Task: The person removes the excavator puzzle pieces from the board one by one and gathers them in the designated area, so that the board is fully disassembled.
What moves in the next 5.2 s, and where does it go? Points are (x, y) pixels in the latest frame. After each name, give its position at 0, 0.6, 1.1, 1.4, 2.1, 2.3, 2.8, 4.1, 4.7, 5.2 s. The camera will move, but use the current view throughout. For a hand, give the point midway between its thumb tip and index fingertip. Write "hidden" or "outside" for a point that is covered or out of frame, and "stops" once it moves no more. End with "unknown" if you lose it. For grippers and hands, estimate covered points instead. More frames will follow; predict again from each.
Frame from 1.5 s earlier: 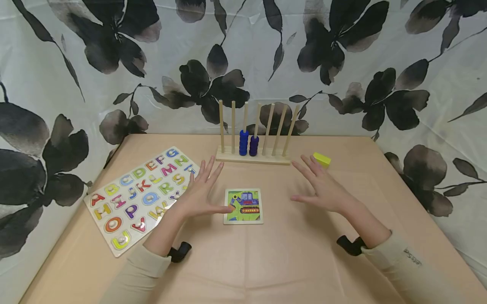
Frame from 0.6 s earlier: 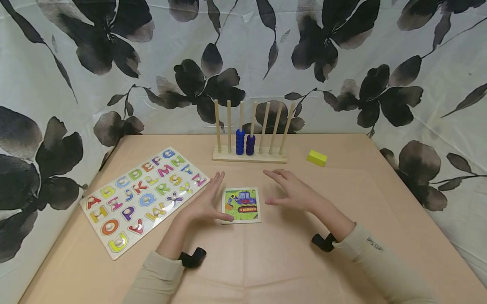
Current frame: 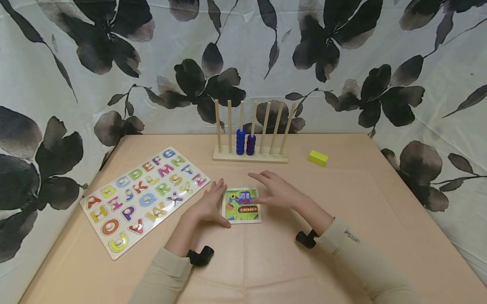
right hand: (248, 188) (237, 194) (230, 195) stops

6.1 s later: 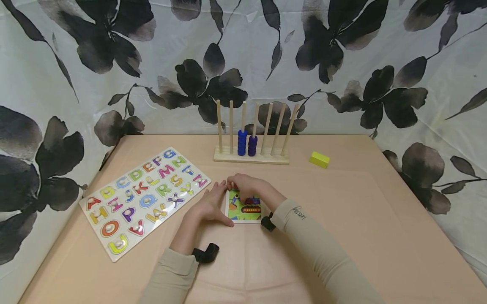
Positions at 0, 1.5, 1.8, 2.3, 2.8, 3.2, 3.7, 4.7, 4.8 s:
green corner puzzle piece with excavator arm: (234, 194) (254, 188) (267, 187) (283, 188) (287, 190) stops
right hand: (234, 198) (252, 188) (265, 188) (283, 189) (287, 191) (286, 190) (273, 188) (241, 197) (240, 199)

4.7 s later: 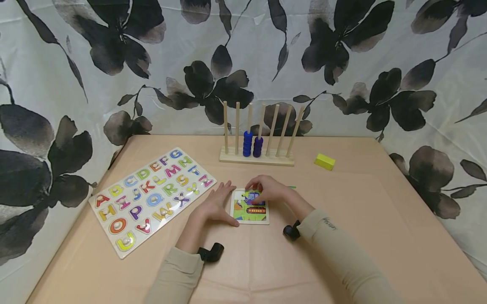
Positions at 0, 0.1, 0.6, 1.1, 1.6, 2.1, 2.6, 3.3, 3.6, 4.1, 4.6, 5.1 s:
puzzle piece with purple cab front: (250, 195) (250, 195) (249, 195) (249, 195) (249, 195) (250, 194) (258, 190) (291, 187) (303, 188) (307, 190) stops
right hand: (246, 198) (245, 199) (244, 200) (245, 197) (247, 196) (248, 191) (259, 186) (293, 183) (304, 184) stops

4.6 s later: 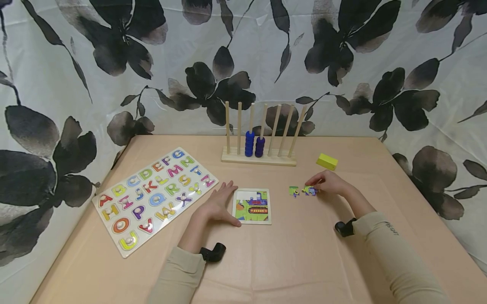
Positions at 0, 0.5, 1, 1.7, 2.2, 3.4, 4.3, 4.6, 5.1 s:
green corner puzzle piece with purple cab rear: (263, 197) (263, 197) (263, 197) (263, 197) (263, 197) (262, 196) (267, 195) (278, 193) (299, 189)
right hand: (310, 187) (309, 186) (294, 188) (264, 193) (259, 198) (258, 198) (266, 195) (276, 193) (298, 190)

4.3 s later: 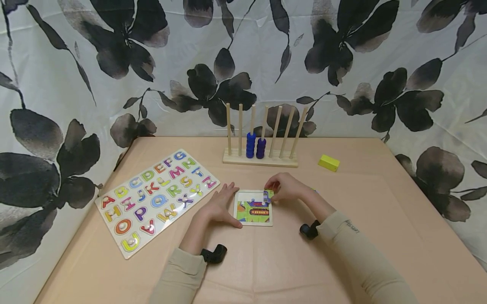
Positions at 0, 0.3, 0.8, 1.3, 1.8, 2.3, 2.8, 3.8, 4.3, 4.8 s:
green corner puzzle piece with purple cab rear: (268, 196) (278, 194) (300, 190) (321, 191) (329, 194) stops
right hand: (267, 196) (277, 194) (299, 191) (321, 192) (328, 193) (328, 194) (327, 193) (298, 193) (274, 194) (252, 200)

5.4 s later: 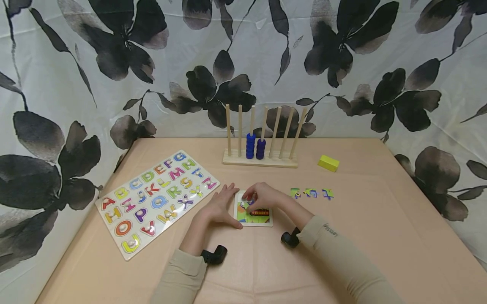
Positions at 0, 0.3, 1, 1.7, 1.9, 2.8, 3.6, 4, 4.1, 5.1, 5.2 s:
green puzzle piece with orange bucket: (243, 208) (243, 208) (243, 208) (243, 208) (242, 208) (244, 207) (267, 202) (287, 203) (293, 204) (298, 207) (298, 207)
right hand: (243, 207) (244, 209) (244, 209) (246, 208) (246, 207) (247, 207) (271, 201) (292, 203) (298, 204) (303, 207) (303, 206)

